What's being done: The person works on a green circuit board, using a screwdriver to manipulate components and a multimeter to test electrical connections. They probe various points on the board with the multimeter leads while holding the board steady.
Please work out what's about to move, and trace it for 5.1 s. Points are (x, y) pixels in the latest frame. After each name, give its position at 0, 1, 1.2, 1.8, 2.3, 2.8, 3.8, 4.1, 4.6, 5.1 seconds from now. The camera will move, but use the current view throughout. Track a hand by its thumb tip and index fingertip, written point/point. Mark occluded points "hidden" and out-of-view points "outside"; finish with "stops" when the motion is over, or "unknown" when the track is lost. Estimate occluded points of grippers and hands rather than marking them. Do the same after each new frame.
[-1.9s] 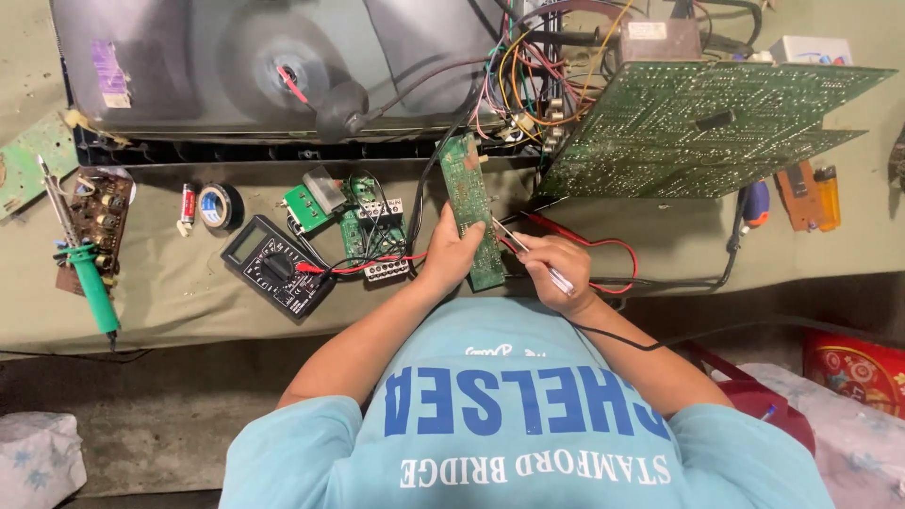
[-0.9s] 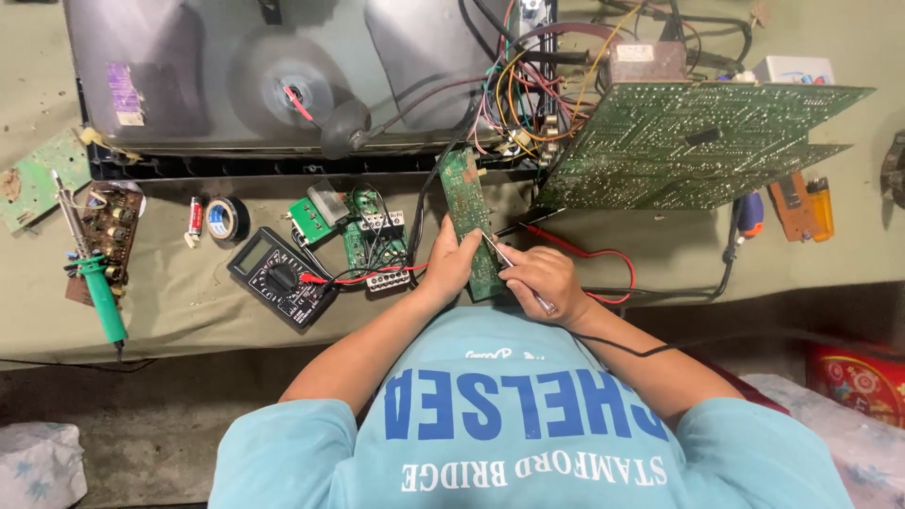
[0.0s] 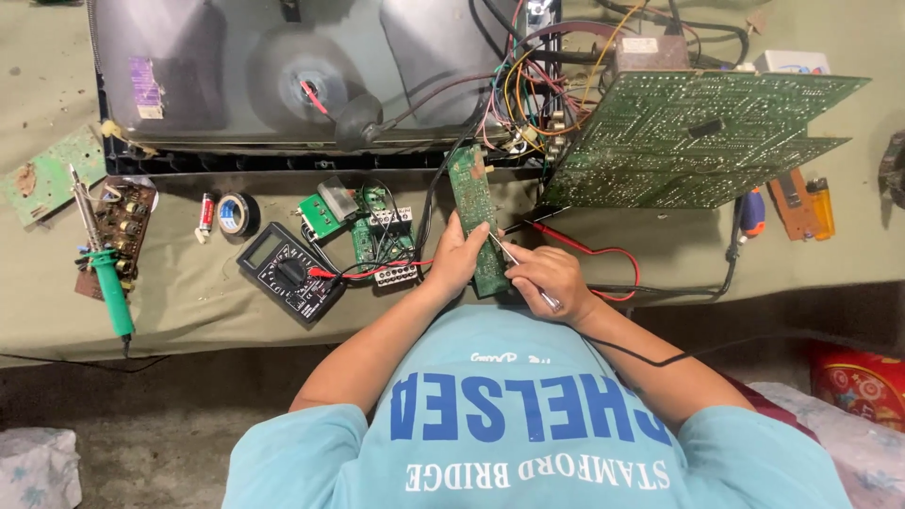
left hand: (490, 231)/(480, 202) (489, 229)/(476, 200) (487, 227)/(476, 199) (498, 222)/(474, 201) (497, 221)/(470, 201) (485, 226)/(474, 201) (497, 216)/(464, 203) (485, 226)/(471, 201) (486, 226)/(472, 201) (493, 218)/(461, 203)

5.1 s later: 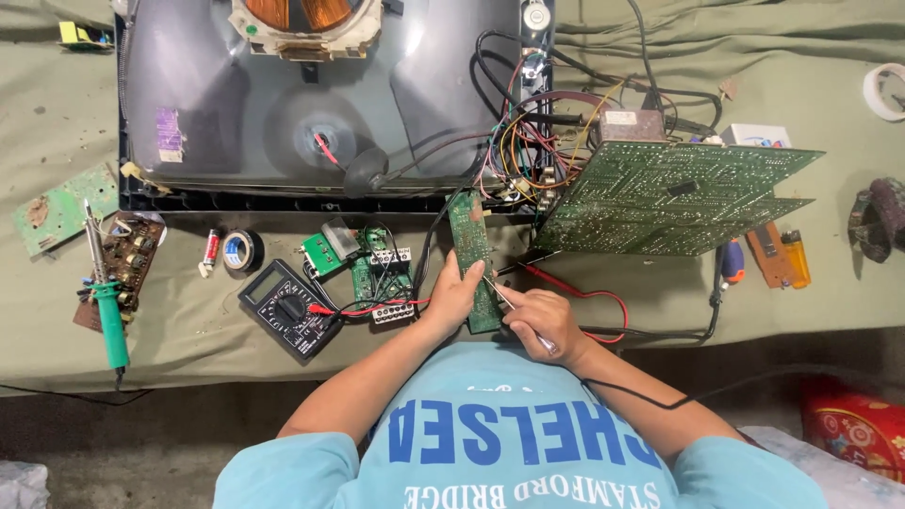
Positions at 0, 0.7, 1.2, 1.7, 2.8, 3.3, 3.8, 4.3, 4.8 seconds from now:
clear-handled screwdriver: (519, 312) (520, 310) (522, 298) (525, 294) (541, 287) (561, 286) (558, 306) (563, 298) (568, 295)
left hand: (488, 259)/(458, 244) (483, 268)/(474, 244) (483, 266)/(474, 245) (485, 266)/(474, 241) (480, 294)/(450, 249) (471, 288)/(452, 254) (466, 295)/(446, 258) (469, 295)/(446, 257) (475, 295)/(450, 254)
right hand: (513, 323)/(508, 324) (512, 321)/(507, 317) (511, 295)/(510, 303) (526, 285)/(516, 300) (544, 275)/(534, 289) (573, 280)/(554, 285) (556, 301)/(543, 307) (567, 295)/(550, 300) (579, 294)/(563, 298)

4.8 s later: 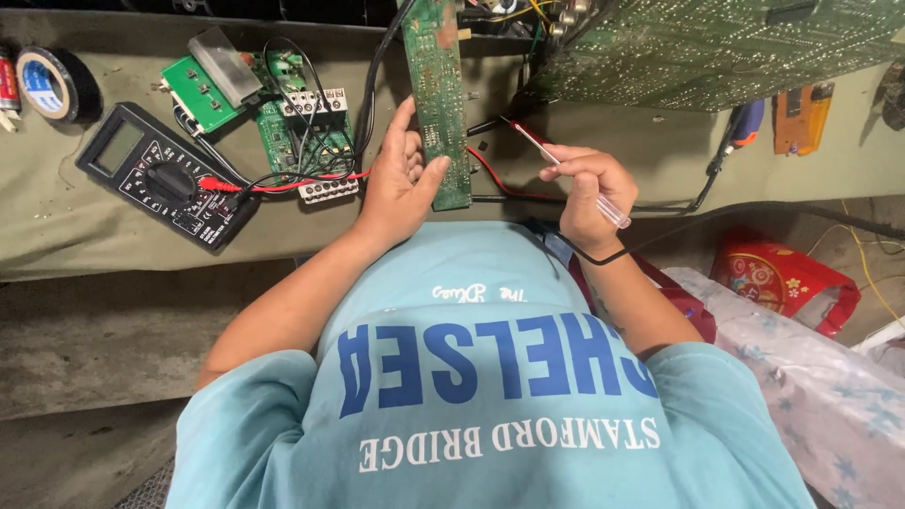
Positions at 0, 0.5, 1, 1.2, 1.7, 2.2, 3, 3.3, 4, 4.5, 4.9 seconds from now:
long narrow green circuit board: (437, 99) (437, 100) (434, 100) (434, 100) (434, 100) (434, 100) (440, 106) (430, 95) (424, 137) (435, 138) (436, 136)
clear-handled screwdriver: (568, 173) (595, 151) (567, 179) (561, 170) (552, 155) (541, 156) (567, 177) (570, 179) (558, 175) stops
left hand: (439, 161)/(404, 101) (439, 162)/(404, 101) (434, 206)/(394, 133) (365, 282)/(383, 269) (298, 251)/(301, 237) (313, 265)/(303, 270) (477, 162)/(435, 88) (464, 139)/(439, 70) (423, 157)/(415, 92) (437, 157)/(431, 94) (440, 151)/(437, 90)
right hand: (585, 173)/(558, 173) (629, 123)/(590, 139) (592, 168)/(566, 173) (589, 151)/(559, 163) (575, 136)/(547, 147) (538, 155)/(534, 154) (574, 178)/(553, 177) (578, 176)/(556, 176) (568, 176)/(547, 177) stops

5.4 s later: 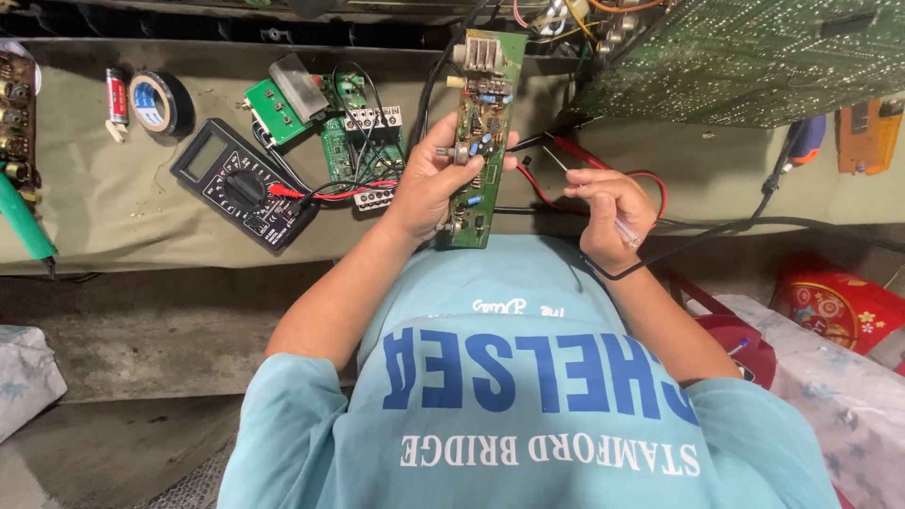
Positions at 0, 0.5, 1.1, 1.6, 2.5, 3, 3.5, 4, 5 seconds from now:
clear-handled screwdriver: (588, 194) (595, 187) (597, 169) (565, 149) (557, 149) (566, 124) (562, 130) (564, 129) (565, 136)
left hand: (484, 162)/(482, 107) (488, 153)/(483, 98) (489, 154)/(483, 102) (492, 154)/(481, 103) (490, 145)/(486, 101) stops
right hand: (600, 191)/(575, 194) (606, 187)/(581, 189) (582, 182)/(585, 178) (566, 181)/(547, 172) (560, 152)/(550, 149) (570, 96)/(545, 126) (577, 98)/(544, 132) (581, 98)/(549, 133) (579, 102)/(554, 136)

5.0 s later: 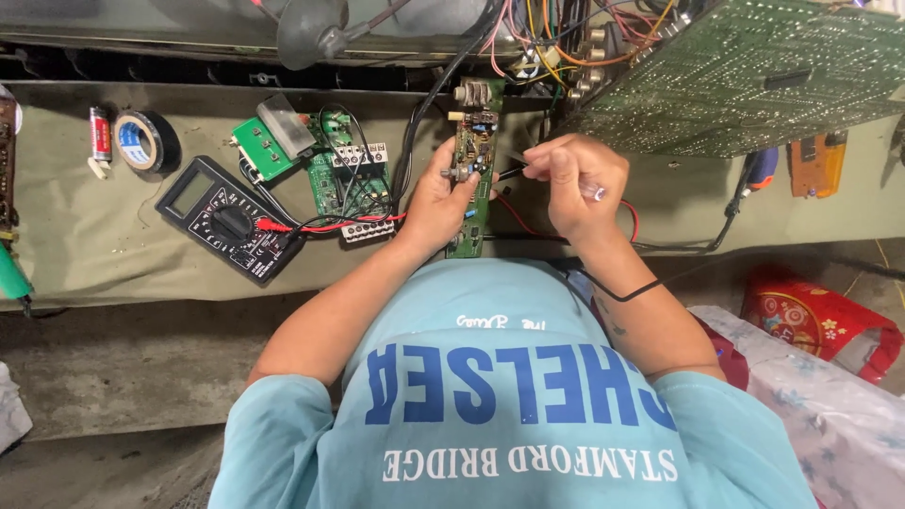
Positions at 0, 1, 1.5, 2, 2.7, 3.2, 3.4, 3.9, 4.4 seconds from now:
clear-handled screwdriver: (544, 174) (515, 162) (503, 161) (498, 163) (505, 159) (501, 158) (503, 161) stops
right hand: (556, 144)/(534, 173) (494, 172)/(498, 165) (484, 166)/(485, 168) (475, 177)/(480, 177) (485, 174)/(485, 176) (485, 175)/(484, 177) (488, 179)/(486, 180) (491, 179)/(487, 177) (492, 186)/(482, 183)

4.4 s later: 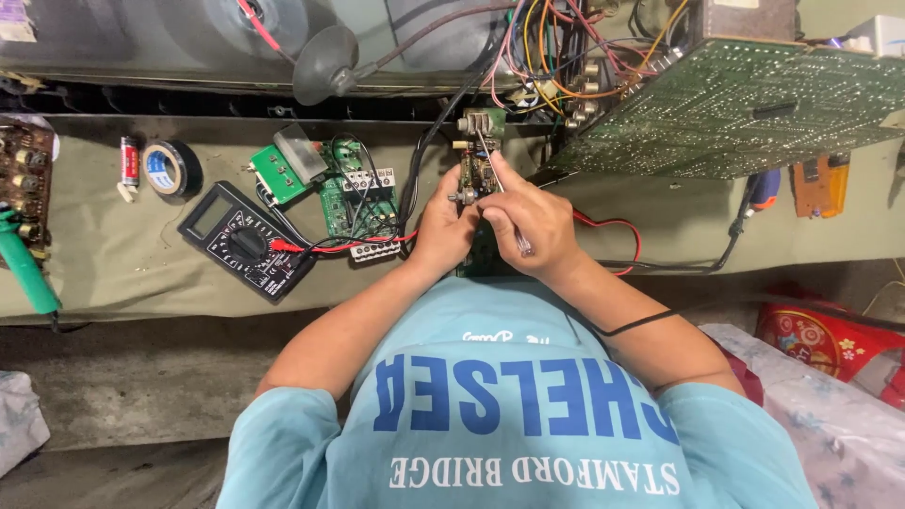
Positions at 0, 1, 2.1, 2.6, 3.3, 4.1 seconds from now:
clear-handled screwdriver: (503, 192) (495, 193) (487, 193) (492, 191) (493, 193) (533, 207)
right hand: (492, 211)/(484, 208) (475, 208)/(481, 208) (468, 205)/(489, 210) (469, 202)/(488, 209) (470, 207)/(483, 212) (513, 223)/(509, 219)

